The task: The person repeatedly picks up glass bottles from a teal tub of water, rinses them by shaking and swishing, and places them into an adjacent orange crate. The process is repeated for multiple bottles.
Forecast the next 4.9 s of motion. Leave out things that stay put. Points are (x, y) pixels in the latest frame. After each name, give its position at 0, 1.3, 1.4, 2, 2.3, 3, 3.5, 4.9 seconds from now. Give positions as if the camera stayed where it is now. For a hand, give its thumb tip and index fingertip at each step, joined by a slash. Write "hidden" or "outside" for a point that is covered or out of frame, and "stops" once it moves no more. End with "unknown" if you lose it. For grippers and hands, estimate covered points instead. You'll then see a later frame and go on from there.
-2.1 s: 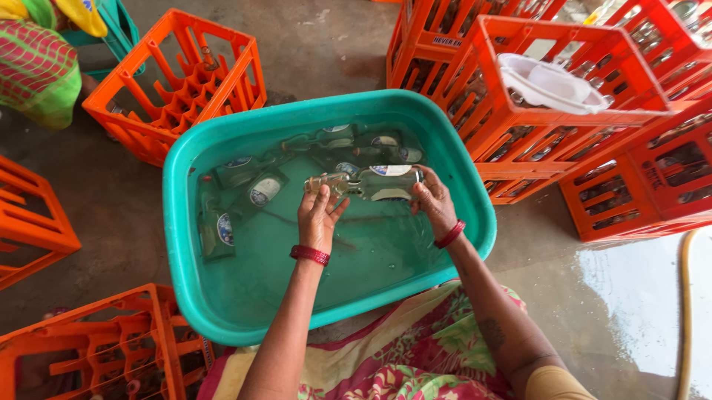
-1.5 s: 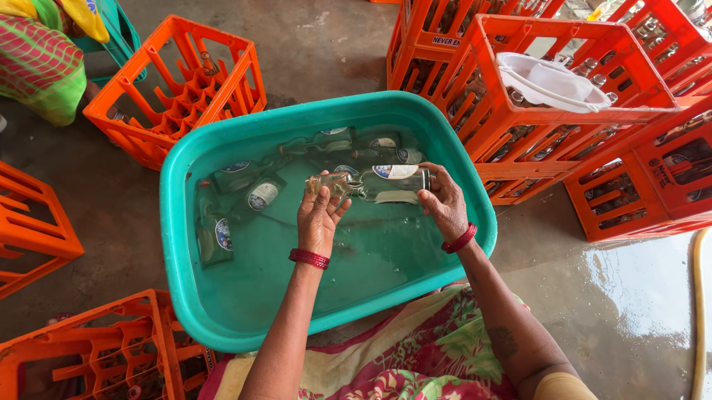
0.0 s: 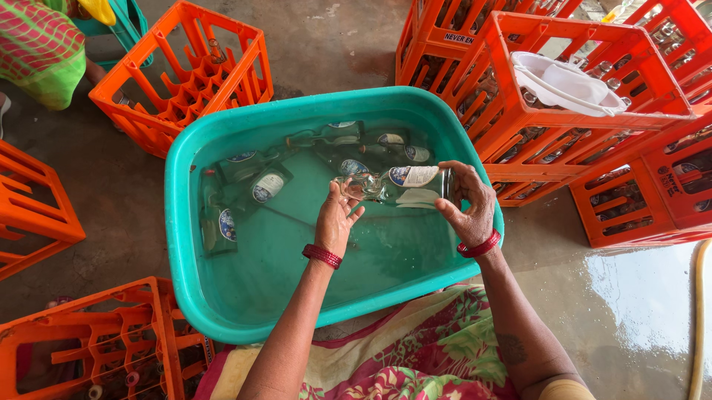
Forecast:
clear glass bottle with blue and white label: (398, 187) (389, 215) (364, 234) outside (122, 343) (177, 320) hidden hidden
clear glass bottle with blue and white label: (217, 217) (217, 217) (217, 217) (217, 217) (217, 217) (217, 217) (217, 217) (290, 199)
left hand: (332, 186)/(351, 179) (335, 193)/(341, 180) (328, 207)/(321, 187) (32, 393)/outside (118, 330)/(95, 334) (186, 311)/(179, 305) (183, 229)/(162, 214) (285, 182)/(272, 169)
right hand: (433, 202)/(443, 168) (412, 257)/(437, 210) (390, 276)/(415, 229) (356, 263)/(352, 247) (362, 262)/(357, 257) (370, 268)/(364, 262) (253, 230)/(263, 204) (294, 221)/(302, 196)

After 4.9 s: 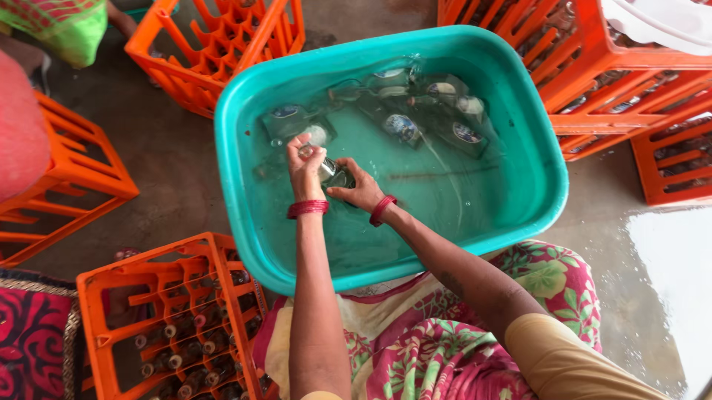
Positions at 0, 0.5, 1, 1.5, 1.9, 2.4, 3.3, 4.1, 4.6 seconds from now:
clear glass bottle with blue and white label: (327, 170) (328, 183) (319, 171) (310, 171) (318, 173) (315, 171) (328, 181) (325, 166) (327, 169)
small thin cleaning brush: (425, 174) (392, 170) (357, 166) (320, 162) (321, 166) (334, 189) (351, 177) (329, 163) (407, 175)
left hand: (320, 152)/(307, 138) (310, 155)/(296, 140) (291, 158)/(276, 152) (292, 158)/(278, 155) (298, 162)/(284, 159) (287, 162)/(270, 161) (319, 172)/(302, 159) (312, 174)/(297, 164) (310, 175)/(299, 156)
right hand: (330, 192)/(337, 165) (385, 188)/(378, 163) (432, 193)/(433, 182) (336, 178)/(326, 153) (348, 191)/(331, 166) (365, 211)/(339, 186) (364, 190)/(351, 171) (341, 183)/(328, 160) (433, 185)/(410, 163)

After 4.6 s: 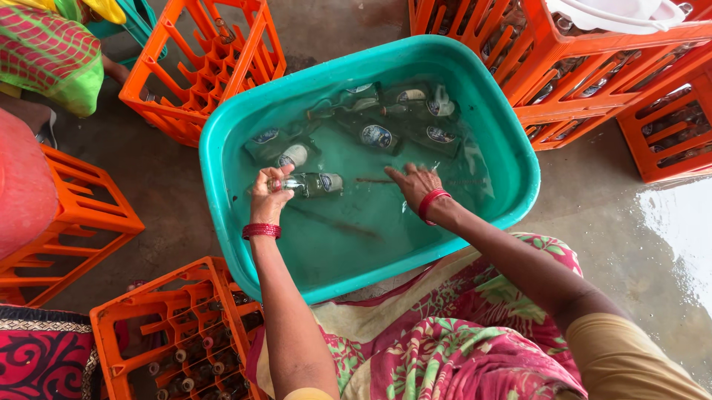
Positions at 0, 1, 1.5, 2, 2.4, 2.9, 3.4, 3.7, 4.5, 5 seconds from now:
clear glass bottle with blue and white label: (307, 184) (375, 168) (390, 164) (379, 167) (380, 168) (384, 163) (388, 159) (390, 160) stops
left hand: (291, 192)/(278, 175) (324, 156)/(330, 145) (347, 168)/(344, 157) (334, 174)/(324, 163) (335, 174)/(323, 163) (323, 175)/(320, 155) (326, 173)/(323, 154) stops
right hand: (410, 187)/(386, 169) (409, 177)/(413, 146) (434, 159)/(431, 132) (428, 172)/(422, 132) (433, 182)/(421, 136) (439, 171)/(432, 129) (442, 166)/(439, 124) (444, 165)/(442, 123) (449, 160)/(449, 119) (451, 160)/(450, 120)

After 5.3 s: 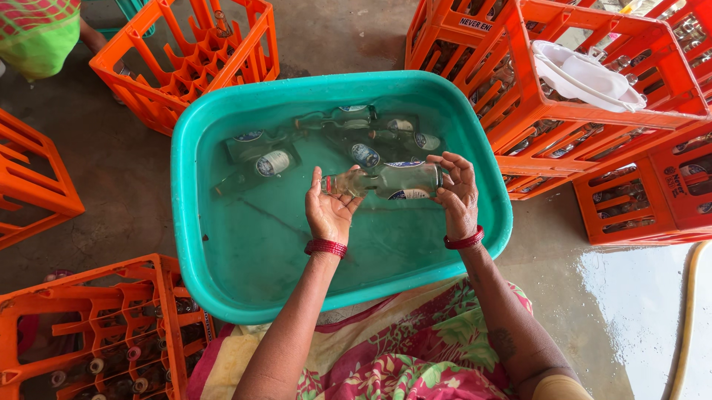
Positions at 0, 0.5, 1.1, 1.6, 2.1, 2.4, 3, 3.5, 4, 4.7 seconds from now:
left hand: (314, 181)/(317, 163) (316, 180)/(318, 163) (318, 179)/(321, 160) (321, 180)/(322, 160) (311, 178)/(322, 160) (313, 178)/(323, 162) (316, 178)/(323, 162) (317, 178)/(324, 163) (319, 178)/(326, 162) (335, 173)/(336, 158)
right hand: (440, 193)/(445, 155) (441, 193)/(445, 155) (441, 193)/(446, 155) (442, 193)/(447, 155) (443, 193)/(447, 155) (442, 193)/(448, 156) (443, 194)/(448, 157) (442, 194)/(448, 156) (443, 195)/(447, 156) (448, 172)/(432, 166)

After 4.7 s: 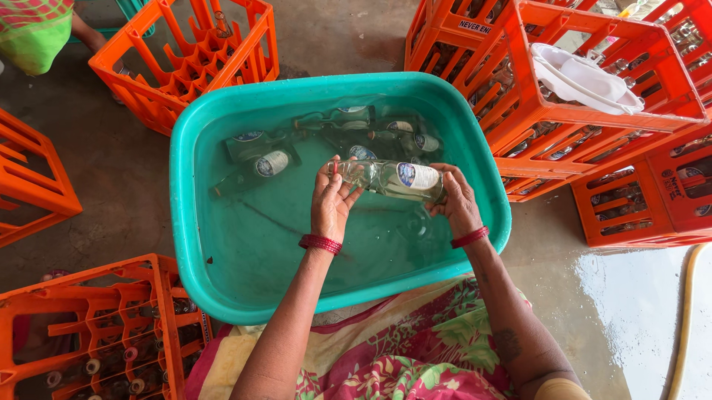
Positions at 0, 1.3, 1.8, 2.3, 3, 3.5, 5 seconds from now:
left hand: (336, 173)/(337, 158) (342, 171)/(328, 155) (340, 167)/(340, 154) (333, 175)/(321, 164) (346, 172)/(345, 156) (333, 171)/(337, 157) (346, 174)/(347, 160)
right hand: (449, 173)/(433, 167) (448, 182)/(434, 167) (443, 179)/(432, 163) (430, 188)/(436, 155) (440, 177)/(410, 190) (427, 184)/(423, 168) (459, 173)/(440, 165)

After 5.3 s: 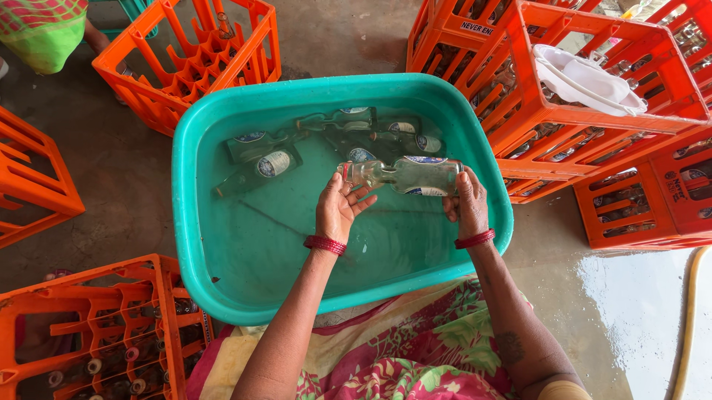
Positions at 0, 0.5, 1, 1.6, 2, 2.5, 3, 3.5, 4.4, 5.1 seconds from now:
left hand: (336, 174)/(352, 167) (334, 181)/(341, 161) stops
right hand: (466, 172)/(446, 167) (471, 174)/(452, 166) (472, 176)/(453, 167) (472, 175)/(452, 166) (474, 176)/(455, 165) (474, 178)/(456, 166) (474, 178)/(456, 166) (477, 178)/(459, 165) stops

